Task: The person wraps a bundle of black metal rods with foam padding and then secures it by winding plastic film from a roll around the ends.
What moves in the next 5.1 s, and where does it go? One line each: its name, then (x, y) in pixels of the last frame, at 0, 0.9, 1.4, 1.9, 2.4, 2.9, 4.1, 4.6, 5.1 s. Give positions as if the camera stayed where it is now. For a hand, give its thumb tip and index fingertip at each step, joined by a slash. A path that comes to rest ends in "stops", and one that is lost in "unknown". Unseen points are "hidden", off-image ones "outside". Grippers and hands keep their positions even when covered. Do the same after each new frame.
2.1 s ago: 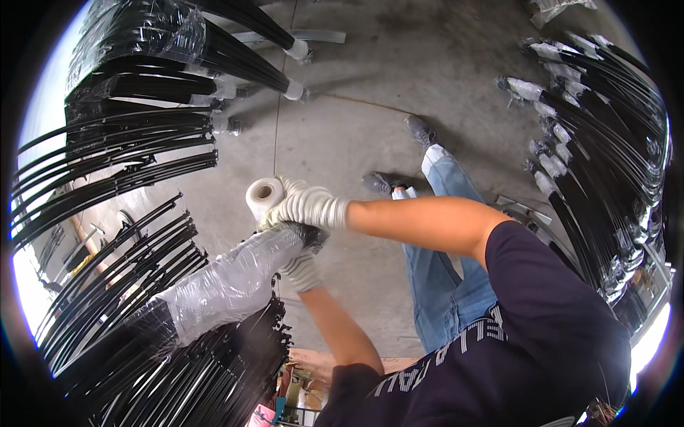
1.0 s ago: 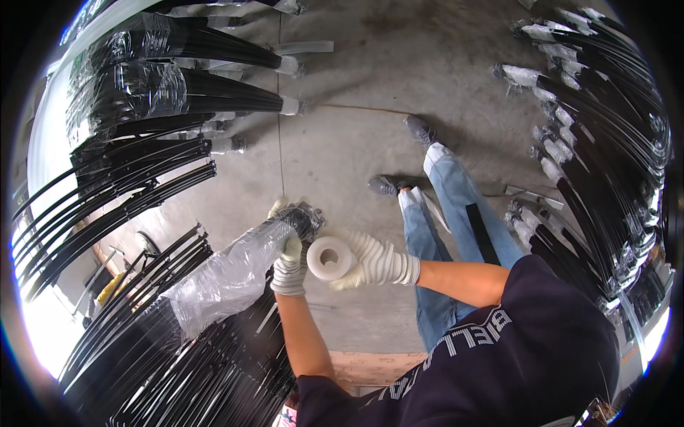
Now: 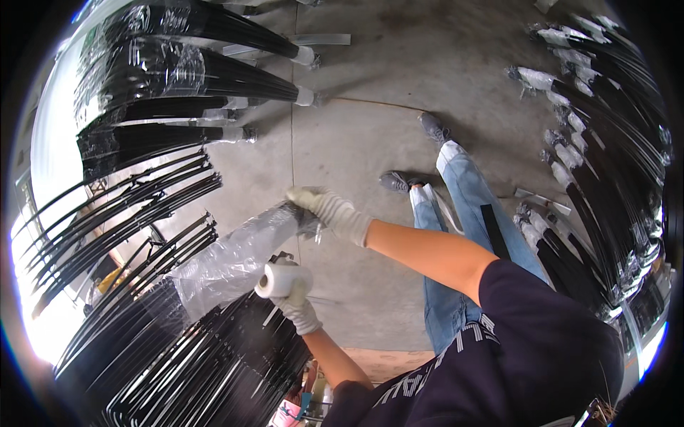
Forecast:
roll of plastic film: (282, 281) (310, 149) (374, 268) (366, 72) (379, 141) (609, 160) hidden hidden (53, 110)
black rod bundle with film-wrapped end: (187, 290) (207, 321) (202, 299) (146, 271) (95, 305) (52, 314) hidden hidden hidden
white foam sheet: (69, 69) (69, 69) (69, 69) (69, 69) (69, 69) (69, 69) (69, 69) (81, 118) (96, 205)
left hand: (301, 278)/(270, 264) (322, 220)/(297, 199) (317, 168)/(302, 160) (306, 176)/(301, 158) (309, 203)/(284, 192) (136, 258)/(143, 263) unknown
right hand: (289, 193)/(288, 202) (328, 190)/(304, 125) (392, 307)/(350, 256) (432, 34)/(325, 54) (399, 102)/(350, 127) (638, 131)/(504, 105) unknown

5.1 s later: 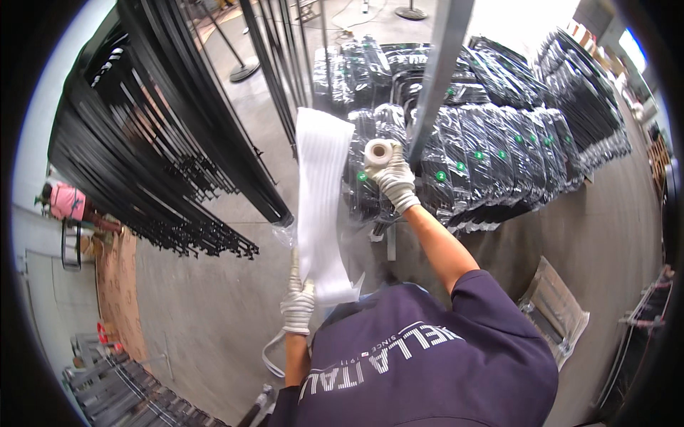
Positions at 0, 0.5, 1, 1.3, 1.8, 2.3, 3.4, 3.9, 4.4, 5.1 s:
roll of plastic film: (378, 155) (374, 163) (374, 158) (367, 164) stops
white foam sheet: (323, 208) (334, 232) (346, 242) (337, 255) (273, 323) (223, 318) (203, 260) (205, 258) (209, 249) (201, 252)
bundle of black metal rods: hidden hidden hidden hidden hidden (183, 164) (181, 139) (167, 154) (162, 150) (159, 153)
left hand: (308, 279)/(290, 250) (318, 261)/(312, 257) (350, 274)/(347, 267) (354, 294)/(350, 286) (256, 321)/(254, 308) (198, 308)/(200, 302) (197, 253)/(202, 248) (200, 248)/(197, 228) (206, 229)/(197, 205) (200, 230)/(204, 212)
right hand: (369, 165)/(387, 144) (362, 175)/(382, 153) (364, 172)/(384, 146) (359, 236)/(359, 208) (269, 312)/(264, 302) (216, 280)/(219, 245) (211, 197)/(215, 179) (198, 197)/(201, 183) (193, 200)/(194, 193) (188, 205)/(191, 191)

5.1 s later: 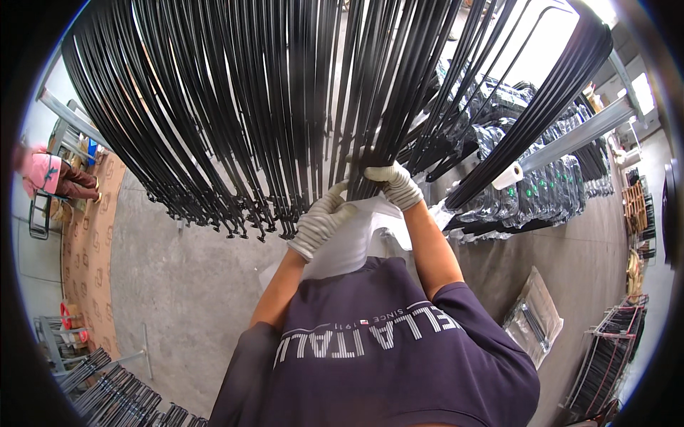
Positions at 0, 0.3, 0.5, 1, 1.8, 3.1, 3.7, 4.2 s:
white foam sheet: (351, 237) (362, 251) (365, 253) (373, 219) (372, 189) (392, 216) (360, 244) (361, 259)
bundle of black metal rods: (401, 91) (420, 107) (423, 107) (437, 53) (427, 29) (453, 100) (421, 150) (415, 170)
left hand: (352, 208)/(348, 185) (370, 225)/(371, 193) (371, 227)/(375, 196) (335, 177)/(317, 143) (370, 121)/(365, 104) (401, 174)/(408, 156) (376, 215)/(381, 207) (382, 215)/(381, 215)
right hand: (370, 172)/(357, 154) (399, 179)/(374, 164) (408, 180)/(374, 164) (400, 181)/(384, 173) (393, 178)/(377, 161) (411, 177)/(416, 153) (405, 224)/(412, 217) (404, 220)/(428, 215)

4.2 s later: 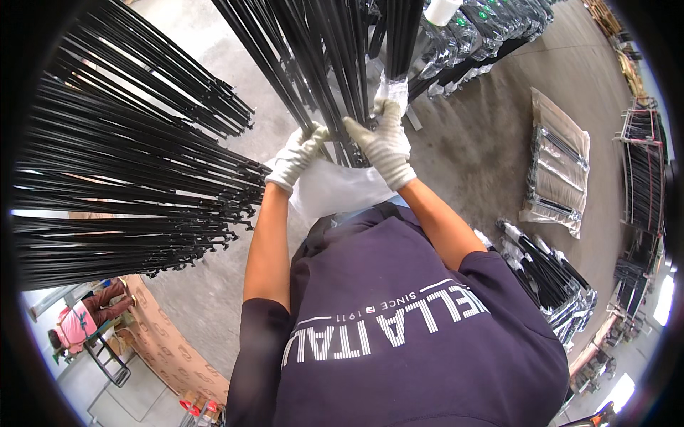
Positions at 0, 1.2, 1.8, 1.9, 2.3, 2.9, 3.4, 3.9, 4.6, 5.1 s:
white foam sheet: (337, 190) (357, 172) (341, 177) (340, 176) (341, 187) (344, 190) (341, 191) (334, 199) stops
bundle of black metal rods: (310, 69) (320, 44) (310, 35) (311, 31) (266, 42) (276, 56) (291, 73) (250, 58) (258, 63) (255, 64)
left hand: (326, 132)/(327, 132) (345, 114)/(344, 106) (345, 111)/(341, 103) (344, 115)/(342, 108) (322, 135)/(320, 129) (324, 147)/(320, 142) (332, 149)/(334, 134) (318, 148)/(318, 141) (311, 149)/(322, 137) (309, 148)/(316, 136)
right hand: (349, 123)/(374, 100) (381, 112)/(389, 97) (357, 126)/(364, 112) (363, 124)/(373, 113) (359, 130)/(353, 122) (340, 154)/(338, 155) (343, 160)/(337, 145) (331, 161)/(325, 152) (341, 125)/(336, 97) (332, 119)/(316, 101)

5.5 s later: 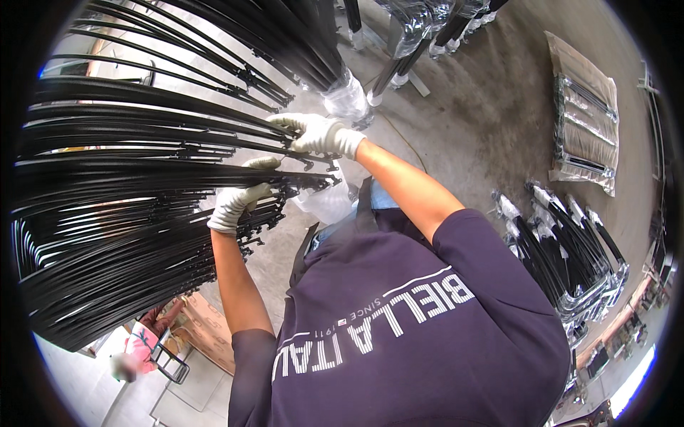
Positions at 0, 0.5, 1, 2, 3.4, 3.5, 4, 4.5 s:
white foam sheet: (329, 199) (306, 186) (293, 150) (293, 150) (339, 183) (323, 166) (321, 127) (318, 121)
bundle of black metal rods: (171, 155) (179, 141) (179, 141) (179, 141) (179, 141) (179, 141) (179, 141) (266, 116)
left hand: (268, 189)/(273, 164) (277, 213)/(277, 191) (317, 202)/(318, 209) (338, 140)/(329, 130) (323, 191)/(315, 186) (293, 179)/(289, 182) (271, 150)/(269, 162) (271, 151)/(268, 160)
right hand: (294, 146)/(271, 120) (326, 212)/(318, 193) (338, 179)/(340, 178) (380, 164)/(379, 161) (344, 179)/(341, 174) (334, 173)/(330, 166) (308, 143)/(316, 126) (302, 134)/(310, 102)

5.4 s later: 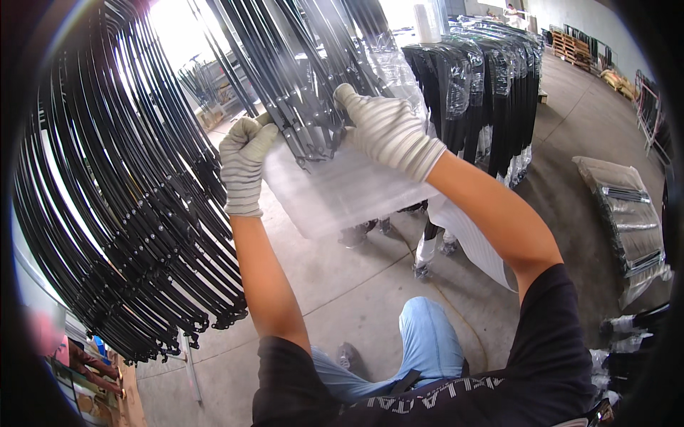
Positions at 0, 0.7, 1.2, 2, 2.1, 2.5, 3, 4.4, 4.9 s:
white foam sheet: (369, 192) (387, 179) (402, 173) (356, 183) (353, 183) (356, 175) (358, 166) (351, 207) (337, 220)
bundle of black metal rods: (294, 80) (291, 82) (290, 78) (278, 84) (273, 79) (269, 83) (246, 106) (260, 87) (236, 94)
left hand: (273, 128)/(260, 140) (272, 132)/(264, 133) (288, 87)/(307, 88) (259, 92)/(250, 97) (287, 77)/(292, 76) (279, 89)/(297, 79) (231, 110)/(262, 102) (277, 121)/(284, 115) (236, 129)/(239, 122)
right hand: (355, 125)/(346, 98) (358, 143)/(341, 126) (342, 114)/(343, 102) (320, 88)/(328, 90) (315, 87)/(325, 90) (326, 80)/(330, 79) (329, 83)/(329, 77) (292, 116)/(295, 115) (270, 130)/(274, 126)

